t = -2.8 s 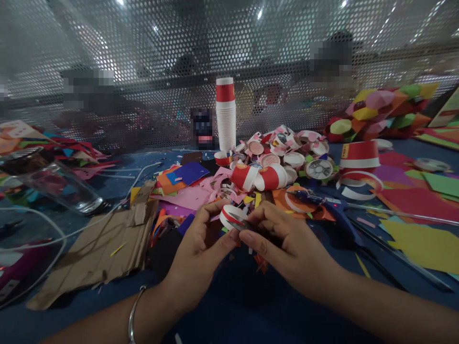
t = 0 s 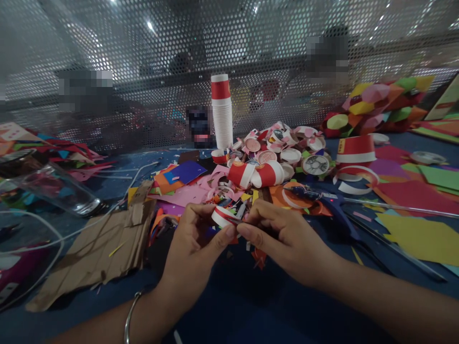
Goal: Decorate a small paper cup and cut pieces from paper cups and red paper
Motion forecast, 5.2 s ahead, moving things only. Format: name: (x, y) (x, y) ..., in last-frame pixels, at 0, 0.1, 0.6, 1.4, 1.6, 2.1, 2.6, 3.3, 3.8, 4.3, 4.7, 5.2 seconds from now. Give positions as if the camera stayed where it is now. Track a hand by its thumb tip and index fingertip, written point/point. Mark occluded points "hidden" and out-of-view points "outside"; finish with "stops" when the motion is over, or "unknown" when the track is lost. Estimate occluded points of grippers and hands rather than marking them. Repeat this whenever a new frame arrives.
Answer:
small white paper cup base with red rim: (225, 218) (225, 218) (224, 218) (224, 215) (224, 214) (222, 215) (222, 215) (222, 216) (223, 216) (230, 227) (235, 240) (230, 221)
small metal scissors: (242, 222) (243, 222) (242, 222) (242, 220) (242, 219) (240, 221) (240, 221) (240, 222) (242, 218) (251, 204) stops
left hand: (234, 224)/(217, 211) (234, 225)/(217, 212) (236, 225)/(216, 211) (228, 217)/(219, 202) (228, 218)/(218, 204) (230, 220)/(218, 204) (230, 221)/(216, 204) (234, 224)/(214, 205) (232, 224)/(211, 205) (231, 219)/(229, 210) (234, 219)/(239, 223) (236, 230)/(229, 203)
right hand: (238, 228)/(250, 236) (237, 227)/(249, 235) (237, 228)/(250, 236) (238, 225)/(251, 234) (238, 225)/(250, 234) (238, 225)/(250, 235) (238, 225)/(250, 235) (238, 226)/(251, 236) (240, 221)/(252, 234) (239, 220)/(248, 213) (250, 207)/(254, 215) (249, 199)/(253, 207)

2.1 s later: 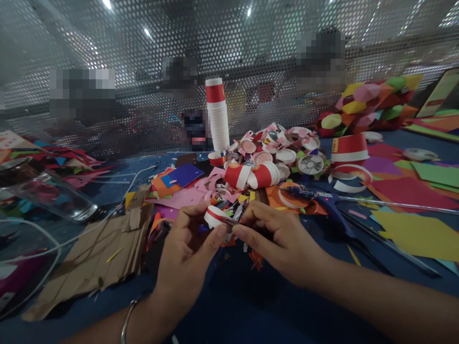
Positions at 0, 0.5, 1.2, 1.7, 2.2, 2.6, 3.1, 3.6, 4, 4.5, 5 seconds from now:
small white paper cup base with red rim: (217, 218) (217, 218) (218, 219) (218, 219) (225, 229) (230, 243) (225, 224) (227, 220) (220, 215) stops
small metal scissors: (235, 224) (235, 224) (235, 224) (237, 221) (245, 206) (243, 210) (244, 208) (244, 219) (240, 220) (234, 222) (234, 223)
left hand: (225, 223)/(214, 207) (225, 224)/(211, 207) (229, 227)/(210, 209) (227, 227)/(207, 209) (226, 221)/(225, 212) (229, 222)/(234, 226) (230, 233)/(224, 206) (235, 234)/(221, 201) (224, 214)/(225, 207) (218, 213)/(221, 212) (222, 218)/(225, 212)
right hand: (233, 228)/(245, 237) (233, 227)/(246, 237) (233, 228)/(246, 238) (235, 224)/(247, 236) (234, 223)/(243, 215) (244, 209)/(249, 217) (243, 202)/(248, 209) (231, 232)/(247, 238) (235, 221)/(237, 223) (234, 228)/(233, 221) (235, 229)/(236, 226)

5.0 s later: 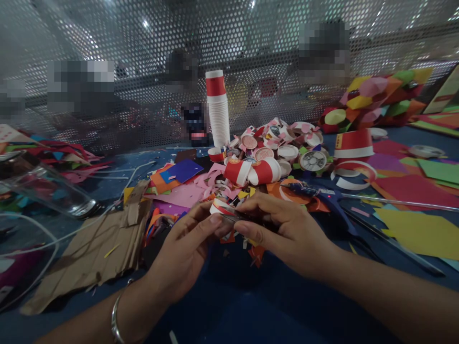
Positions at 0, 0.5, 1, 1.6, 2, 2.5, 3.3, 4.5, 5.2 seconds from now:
left hand: (221, 214)/(225, 208) (222, 214)/(218, 201) (225, 219)/(210, 194) (234, 226)/(214, 201) (233, 225)/(215, 204) (223, 216)/(211, 200) (224, 215)/(213, 204) (224, 218)/(213, 207) (223, 218)/(212, 203)
right hand: (235, 225)/(235, 222) (237, 225)/(238, 225) (237, 217)/(240, 214) (231, 225)/(232, 222) (231, 227)/(233, 227) (230, 228)/(234, 223) (232, 219)/(239, 226) (234, 218)/(244, 235) (233, 220)/(243, 234)

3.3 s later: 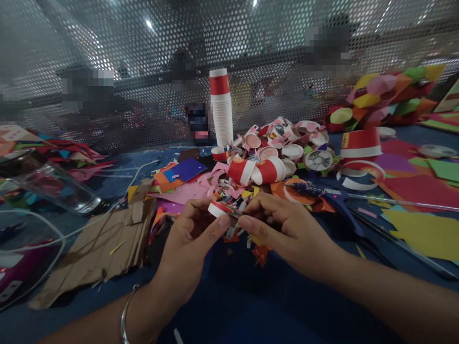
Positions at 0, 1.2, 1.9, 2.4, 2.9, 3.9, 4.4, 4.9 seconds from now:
right hand: (237, 218)/(243, 225) (238, 217)/(249, 234) (238, 219)/(247, 233) (237, 219)/(246, 233) (236, 219)/(245, 232) (235, 219)/(243, 232) (236, 220)/(246, 233) (238, 216)/(248, 231)

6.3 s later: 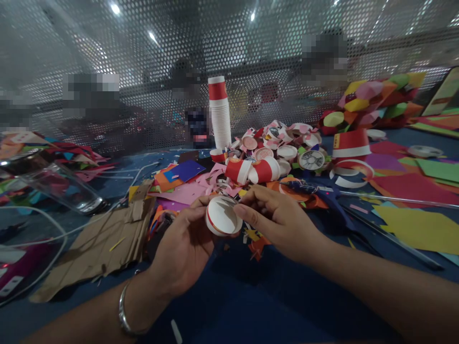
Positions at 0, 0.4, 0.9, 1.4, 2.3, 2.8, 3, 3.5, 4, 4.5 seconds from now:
left hand: (210, 206)/(218, 200) (210, 208)/(220, 200) (206, 204)/(220, 202) (211, 201)/(223, 197) (216, 205)/(233, 201) (212, 201)/(234, 202) (211, 203)/(232, 203) (208, 198)/(228, 202) (205, 198)/(227, 204) (205, 198)/(231, 206)

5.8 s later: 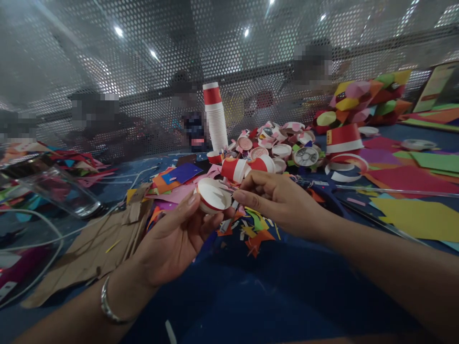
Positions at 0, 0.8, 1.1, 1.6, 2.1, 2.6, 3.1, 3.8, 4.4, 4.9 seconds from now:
small white paper cup base with red rim: (213, 196) (219, 204) (220, 204) (219, 205) (212, 204) (213, 206) (214, 209) (216, 203) (215, 208) (214, 211)
left hand: (206, 195)/(215, 185) (208, 200)/(223, 194) (206, 201)/(221, 194) (206, 200)/(224, 194) (202, 197)/(224, 195) (200, 197)/(223, 198) (201, 199)/(223, 201) (209, 208)/(220, 195) (204, 208)/(222, 199) (201, 206)/(225, 205)

